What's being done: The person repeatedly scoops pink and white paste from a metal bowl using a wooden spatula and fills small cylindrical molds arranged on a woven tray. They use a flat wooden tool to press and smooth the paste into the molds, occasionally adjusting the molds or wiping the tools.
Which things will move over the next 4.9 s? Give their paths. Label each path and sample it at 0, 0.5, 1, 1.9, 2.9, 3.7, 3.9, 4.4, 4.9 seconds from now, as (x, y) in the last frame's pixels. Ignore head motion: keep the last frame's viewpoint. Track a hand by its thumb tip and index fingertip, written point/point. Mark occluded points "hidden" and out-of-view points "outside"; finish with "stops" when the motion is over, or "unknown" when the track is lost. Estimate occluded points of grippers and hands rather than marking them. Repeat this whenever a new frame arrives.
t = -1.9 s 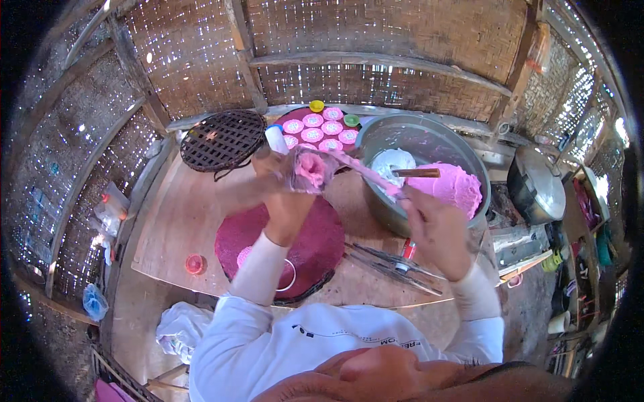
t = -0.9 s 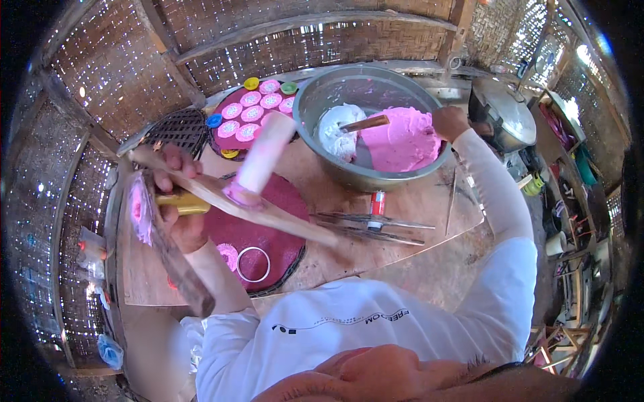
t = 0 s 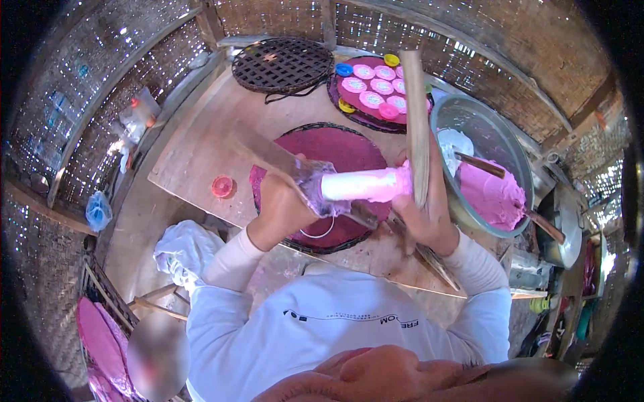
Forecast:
wooden press handle with brass cylinder: (314, 187) (327, 221) (308, 203) (306, 217) (318, 216) (238, 200) (239, 201) (352, 185) (399, 182)
wooden press handle with white plunger: (413, 176) (350, 202) (343, 180) (324, 199) (334, 199) (231, 175) (228, 177) (379, 175) (420, 181)
white ring mold: (316, 221) (316, 221) (316, 221) (316, 221) (316, 221) (316, 217) (350, 211) (288, 217) (288, 217)
left hand: (335, 196)/(328, 176) (347, 231)/(338, 195) (214, 136)/(257, 106) (244, 167)/(255, 174) (231, 172)/(263, 156) (258, 192)/(249, 182) (259, 198)/(249, 186) (342, 208)/(333, 191) (349, 253)/(352, 243)
right hand: (394, 199)/(421, 131) (342, 244)/(360, 169) (370, 184)/(355, 218) (350, 197)/(360, 227) (354, 198)/(371, 225) (325, 237)/(324, 185) (354, 231)/(358, 180) (373, 228)/(368, 224) (403, 220)/(398, 217)

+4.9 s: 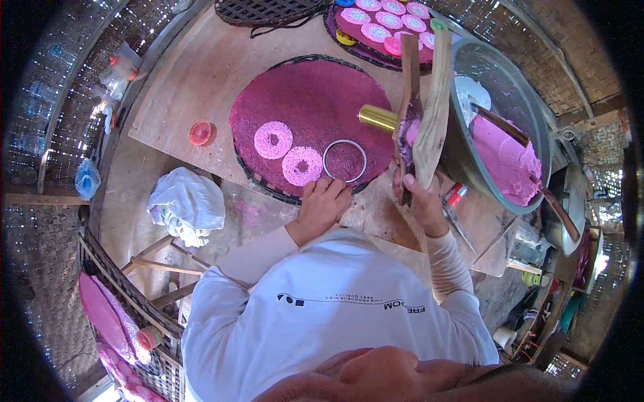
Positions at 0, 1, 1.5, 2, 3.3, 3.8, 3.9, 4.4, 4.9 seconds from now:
wooden press handle with brass cylinder: (404, 129) (247, 151) (250, 164) (263, 152) hidden (183, 171) (159, 178) (169, 172) (365, 172)
wooden press handle with white plunger: (431, 131) (259, 125) (262, 143) (278, 133) (211, 125) (188, 142) (190, 142) (284, 150) (441, 171)
white ring mold: (344, 161) (344, 161) (344, 161) (344, 161) (344, 161) (303, 152) (322, 159) (317, 172) (317, 172)
left hand: (342, 205)/(345, 194) (148, 106)/(168, 98) (174, 124)/(184, 139) (191, 120)/(198, 137) (236, 136)/(222, 120) (210, 144)/(201, 138) (216, 143)/(202, 135) (309, 161)/(301, 127) (354, 183)/(362, 147)
right hand: (406, 175)/(401, 171) (302, 118)/(315, 158) (293, 146)/(324, 163) (308, 139)/(345, 142) (284, 163)/(278, 134) (306, 175)/(310, 112) (323, 182)/(327, 121) (400, 77)/(381, 87) (437, 108)/(467, 59)

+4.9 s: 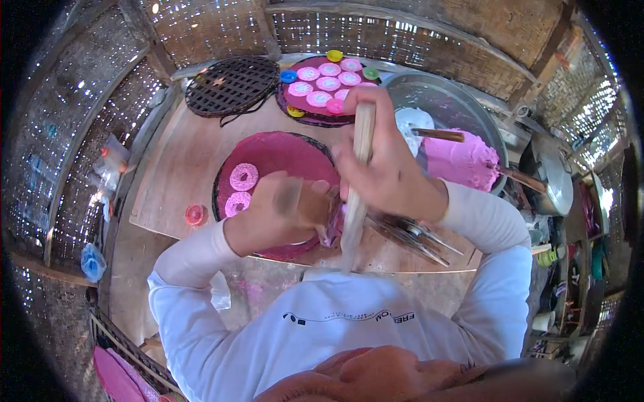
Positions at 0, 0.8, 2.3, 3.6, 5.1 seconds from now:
wooden press handle with brass cylinder: (324, 213) (316, 204) (281, 131) (338, 134) (270, 105)
wooden press handle with white plunger: (357, 186) (350, 133) (300, 95) (308, 102) (291, 76)
wooden-handled spatula with pink paste: (515, 176) (515, 176) (485, 155) (432, 134) (480, 132)
left hand: (318, 224)/(316, 195) (333, 166)/(315, 142) (295, 113)/(271, 94) (350, 131)/(334, 109) (292, 105)/(284, 99)
right hand: (341, 147)/(346, 106) (443, 130)/(430, 125) (456, 174)/(461, 174) (405, 144)/(403, 132) (492, 164)/(491, 160)

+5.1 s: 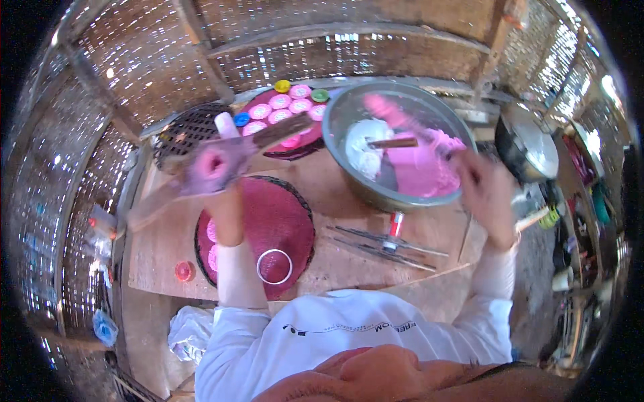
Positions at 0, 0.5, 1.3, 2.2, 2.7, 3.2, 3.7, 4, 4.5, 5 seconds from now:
wooden press handle with brass cylinder: (214, 164) (178, 205) (235, 247) (262, 254) (300, 181) (273, 206) (218, 263) (231, 269) (240, 268) (221, 269)
wooden press handle with white plunger: (227, 131) (268, 212) (304, 193) (284, 233) (323, 170) (293, 195) (223, 239) (235, 248) (242, 247) (231, 252)
wooden-handled spatula with pink paste: (428, 136) (492, 152) (455, 169) stops
left hand: (235, 159)/(226, 154) (200, 215)/(191, 176) (260, 244)/(241, 232) (265, 264)/(249, 250) (221, 277)/(208, 273) (202, 230)/(193, 225) (143, 251)/(152, 225) (166, 256)/(174, 256) (180, 252)/(188, 255) (165, 255)/(175, 262)
right hand: (451, 165)/(450, 159) (449, 142)/(449, 141) (295, 219)/(297, 162) (314, 277)/(298, 274) (330, 225)/(315, 223) (311, 242)/(307, 236) (256, 225)/(272, 253) (264, 235)/(286, 253) (262, 236)/(294, 252) (251, 249)/(287, 248)

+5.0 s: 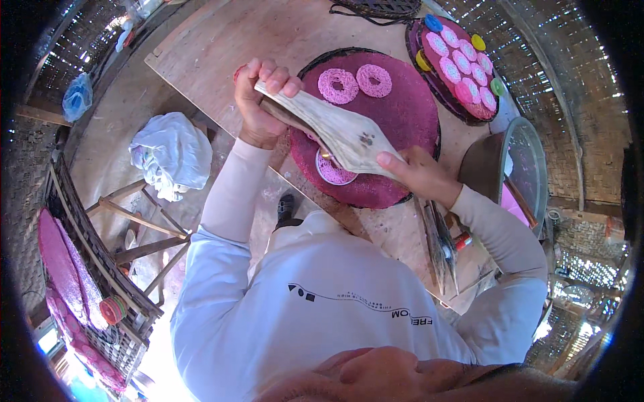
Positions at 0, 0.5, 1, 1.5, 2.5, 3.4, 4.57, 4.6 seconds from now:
wooden press handle with brass cylinder: (320, 144) (372, 141) (261, 132) (267, 135) (251, 117) (383, 74) (378, 112) (379, 112)
wooden press handle with white plunger: (354, 139) (405, 131) (277, 89) (269, 95) (248, 83) (425, 68) (402, 100) (402, 100)
white ring mold: (336, 164) (336, 164) (336, 164) (336, 164) (339, 161) (365, 117) stops
left hand: (252, 63)/(259, 83) (291, 91)/(338, 53) (306, 125)/(295, 101) (298, 129)/(287, 104) (282, 120)/(274, 99) (397, 77)/(396, 42) (326, 30)/(322, 49) (326, 29)/(322, 48)
right hand: (380, 158)/(394, 180) (429, 154)/(420, 186) (358, 180)/(372, 150) (355, 184)/(363, 156) (335, 186)/(364, 130) (452, 118)/(426, 126) (418, 119)/(418, 137) (419, 116)/(417, 131)

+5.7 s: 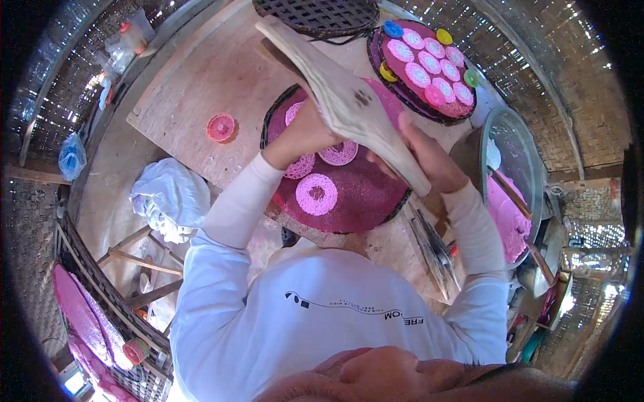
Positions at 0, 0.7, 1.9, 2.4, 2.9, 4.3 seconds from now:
wooden press handle with brass cylinder: (324, 119) (234, 138) (403, 196) (385, 209) (452, 234) (476, 153)
wooden press handle with white plunger: (350, 106) (231, 111) (457, 224) (518, 308) (517, 174) (476, 111)
wooden-handled spatula with pink paste: (538, 261) (538, 261) (538, 261) (538, 261) (538, 261) (530, 207)
white ring mold: (337, 146) (337, 146) hidden (360, 183) stops
left hand: (360, 130)/(355, 97) (264, 132)/(258, 119) (416, 190)/(417, 177) (378, 223)/(388, 206) (492, 195)/(497, 149) (478, 124)/(483, 91)
right hand: (398, 123)/(375, 142) (336, 166)/(349, 117) (530, 118)/(526, 94) (539, 293)/(563, 275) (517, 221)/(520, 206) (502, 205)/(503, 208)

